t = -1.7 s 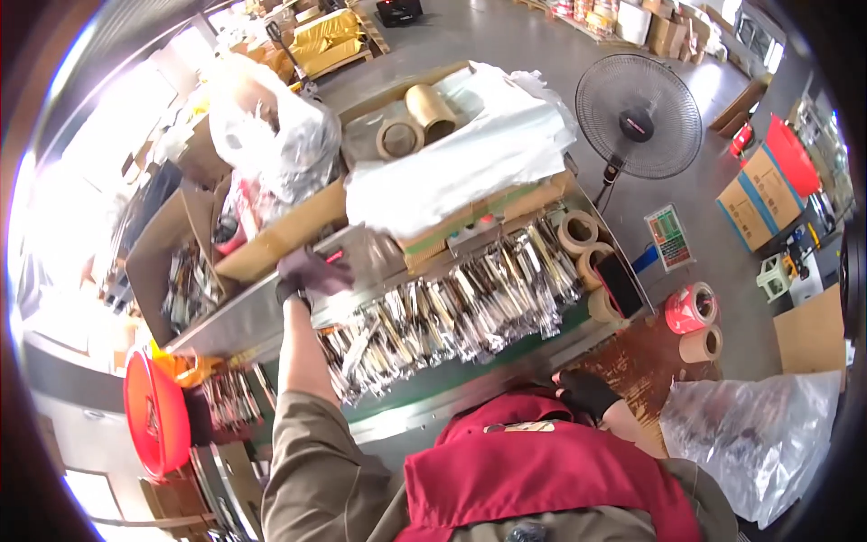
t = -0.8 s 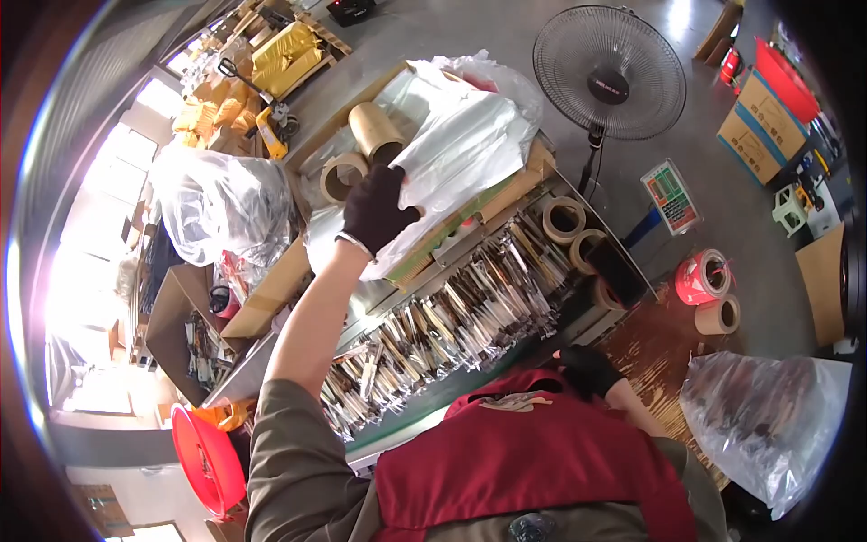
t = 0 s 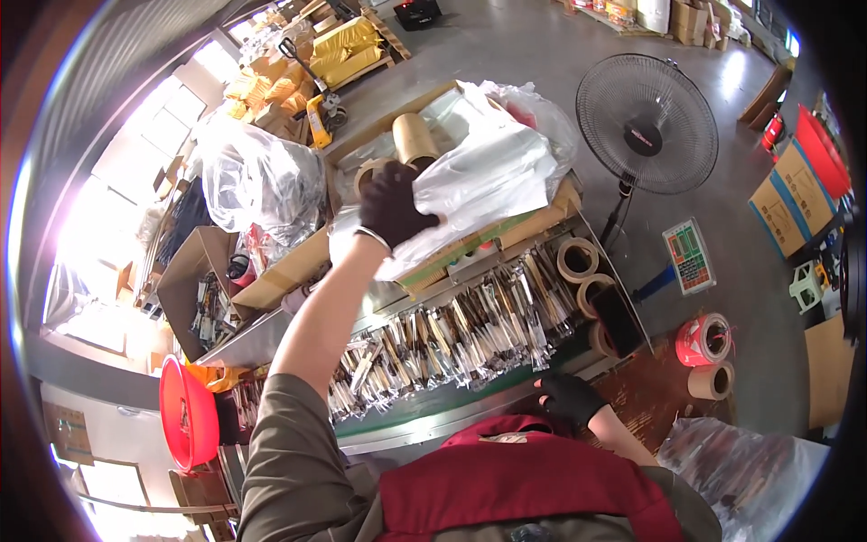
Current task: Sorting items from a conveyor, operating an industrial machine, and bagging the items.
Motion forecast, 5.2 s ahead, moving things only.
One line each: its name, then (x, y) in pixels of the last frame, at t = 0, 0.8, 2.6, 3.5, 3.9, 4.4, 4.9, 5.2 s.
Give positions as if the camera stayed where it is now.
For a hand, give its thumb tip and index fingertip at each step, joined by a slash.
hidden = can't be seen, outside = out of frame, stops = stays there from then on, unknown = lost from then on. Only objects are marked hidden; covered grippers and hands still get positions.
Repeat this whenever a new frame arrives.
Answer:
clear plastic bag: (461, 187) (326, 498) outside outside outside outside outside hidden
few wrapped chopstick packets: hidden hidden hidden hidden hidden (353, 383) (348, 344) (306, 415)
left hand: (428, 204)/(410, 178) outside outside outside outside outside (336, 476)/(336, 464) (307, 422)/(324, 417)
right hand: (542, 401)/(540, 385) outside (430, 539)/(429, 535) outside outside (366, 431)/(358, 416) (388, 356)/(389, 344) (329, 442)/(330, 434)

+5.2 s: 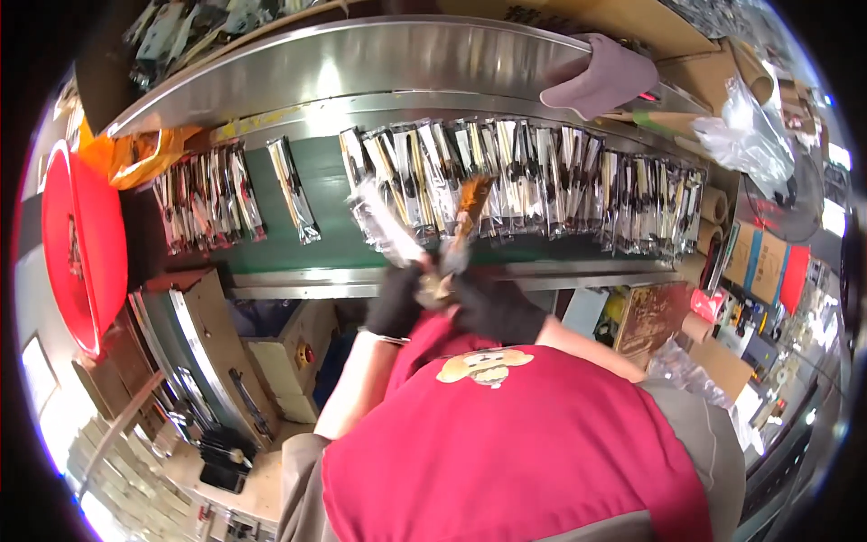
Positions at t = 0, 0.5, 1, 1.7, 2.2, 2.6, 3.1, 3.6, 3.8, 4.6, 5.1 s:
few wrapped chopstick packets: (431, 251) (324, 309) (36, 288) hidden hidden hidden hidden hidden hidden hidden hidden
handful of wrapped cutlery packets: hidden hidden hidden (301, 95) (362, 204) (333, 191) (296, 202) hidden hidden hidden hidden
handful of wrapped cutlery packets: hidden hidden outside (381, 69) (436, 175) hidden hidden hidden hidden hidden hidden
orange-patterned chopstick packet: hidden hidden hidden hidden hidden hidden (435, 195) (432, 203) (472, 194) (481, 199) hidden
large bundle of wrapped cutlery packets: (481, 176) (481, 176) (481, 176) (481, 176) (481, 176) (481, 176) (481, 176) (481, 176) (481, 176) (481, 176) (449, 188)
left hand: (413, 259)/(426, 244) (320, 336)/(347, 324) unknown
right hand: (461, 302)/(457, 284) (352, 306)/(333, 280) outside (343, 115)/(382, 47) (447, 212)/(446, 193) (577, 187)/(575, 181) (492, 209)/(487, 198) (440, 205)/(441, 190) (471, 195)/(474, 192) (495, 203)/(494, 199) (573, 190)/(571, 188)

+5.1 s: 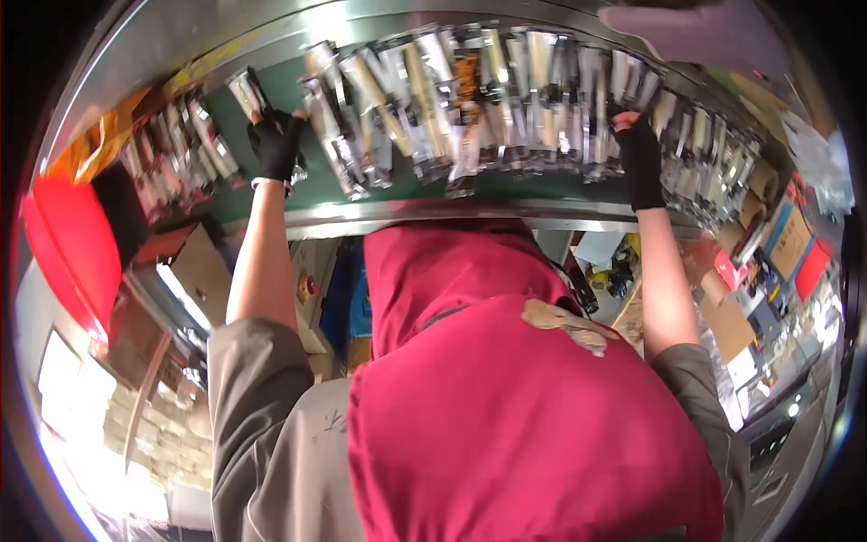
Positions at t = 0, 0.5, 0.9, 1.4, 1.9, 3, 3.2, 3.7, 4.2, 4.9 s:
large bundle of wrapped cutlery packets: (461, 108) (545, 108) (488, 100) (523, 100) (439, 109) (370, 474) (354, 494) (378, 421) hidden hidden
bundle of orange-patterned cutlery packets: (707, 163) (707, 163) (707, 163) (707, 163) (707, 163) (707, 163) (707, 163) (707, 163) (707, 163) (685, 159)
left hand: (311, 116)/(279, 108) (408, 125)/(344, 89) (420, 126)/(355, 81) (442, 129)/(370, 82) (409, 144)/(414, 124) (350, 422)/(334, 396) (345, 455)/(334, 450) (370, 396)/(371, 385) (365, 398)/(354, 398) (630, 144)/(609, 99)
right hand: (621, 127)/(618, 123) (599, 119)/(622, 105) (603, 122)/(627, 105) (599, 115)/(639, 120) (476, 115)/(457, 107) (368, 435)/(359, 419) (366, 464)/(354, 455) (390, 399)/(359, 385) (499, 250)/(499, 229) (680, 160)/(691, 147)

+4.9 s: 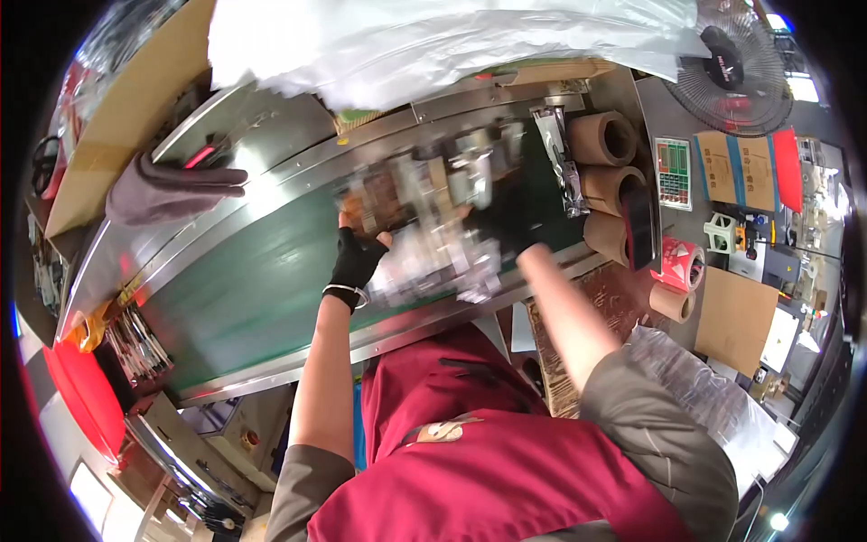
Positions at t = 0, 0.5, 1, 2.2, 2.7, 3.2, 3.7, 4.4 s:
bundle of orange-patterned cutlery packets: (431, 217) (359, 230) (347, 243) (356, 249) (319, 256) (331, 252) (288, 270) (244, 253)
left hand: (388, 241)/(352, 212) (319, 274)/(254, 255) (251, 292)/(215, 269) (233, 297)/(235, 286) (237, 277)/(231, 268) (246, 272)/(222, 270) (271, 284)/(247, 261) (205, 260)/(207, 246)
right hand: (468, 212)/(493, 184) (349, 295)/(337, 231) (485, 216)/(488, 180) (565, 174)/(582, 164) (453, 153)/(466, 132) (447, 110)/(455, 92) (380, 267)/(393, 222) (398, 193)/(406, 190)

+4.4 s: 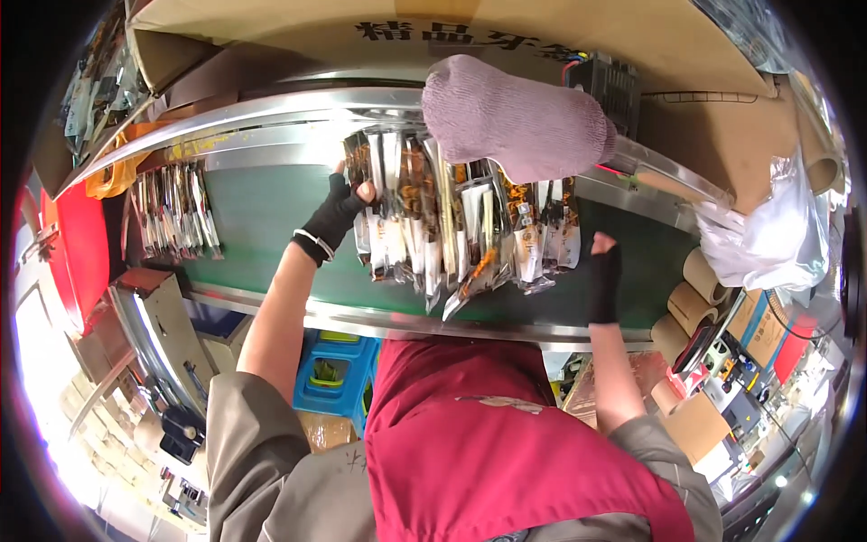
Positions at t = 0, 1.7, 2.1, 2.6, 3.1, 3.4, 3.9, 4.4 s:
bundle of orange-patterned cutlery packets: (461, 224) (441, 230) (421, 242) (409, 294) (328, 459) (294, 505) (310, 478) (315, 504)
left hand: (370, 187)/(352, 159) (426, 204)/(386, 157) (390, 243)/(385, 193) (380, 266)/(405, 258) (323, 452)/(323, 428) (297, 497)/(291, 483) (327, 451)/(326, 447) (343, 463)/(345, 463)
right hand: (595, 240)/(595, 238) (484, 229)/(493, 206) (498, 249)/(488, 244) (431, 239)/(422, 220) (311, 451)/(308, 423) (278, 509)/(277, 491) (318, 499)/(333, 493) (316, 497)/(330, 495)

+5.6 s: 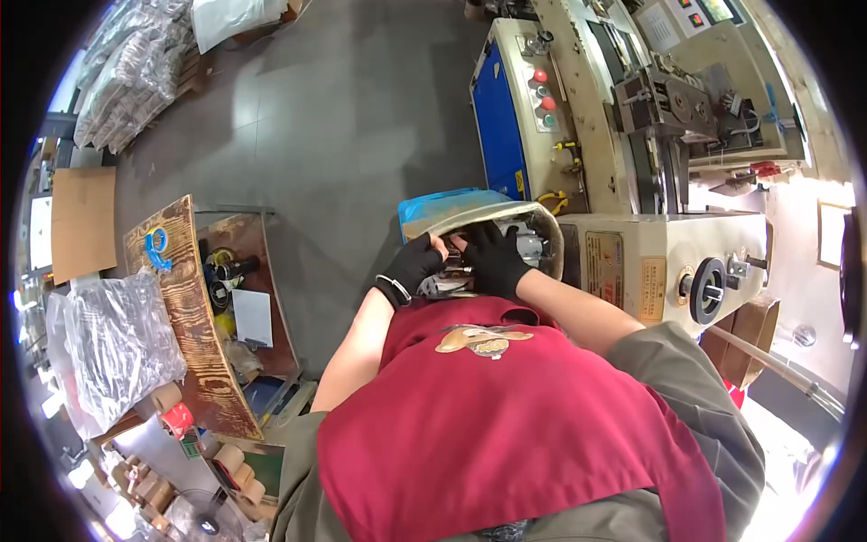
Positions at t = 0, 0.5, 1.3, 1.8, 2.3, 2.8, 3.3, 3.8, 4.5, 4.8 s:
bundle of clear cutlery packets: hidden hidden (437, 476) (426, 446) (434, 480) (437, 477) (459, 452) (498, 264) (500, 246) (505, 265)
left hand: (440, 252)/(438, 249) (430, 254)/(418, 229) (411, 406)/(424, 404) (489, 429)/(501, 431) (511, 465)/(511, 463) (446, 490)/(441, 481) (473, 446)/(474, 431) (518, 251)/(524, 221) (484, 243)/(494, 225) (524, 207)/(530, 191)
right hand: (473, 286)/(455, 236) (517, 307)/(541, 275) (355, 471)/(357, 468) (350, 475)/(345, 471) (371, 492)/(361, 481) (440, 476)/(437, 464) (476, 454)/(475, 432) (522, 267)/(533, 276) (487, 245)/(509, 266) (526, 286)/(556, 302)

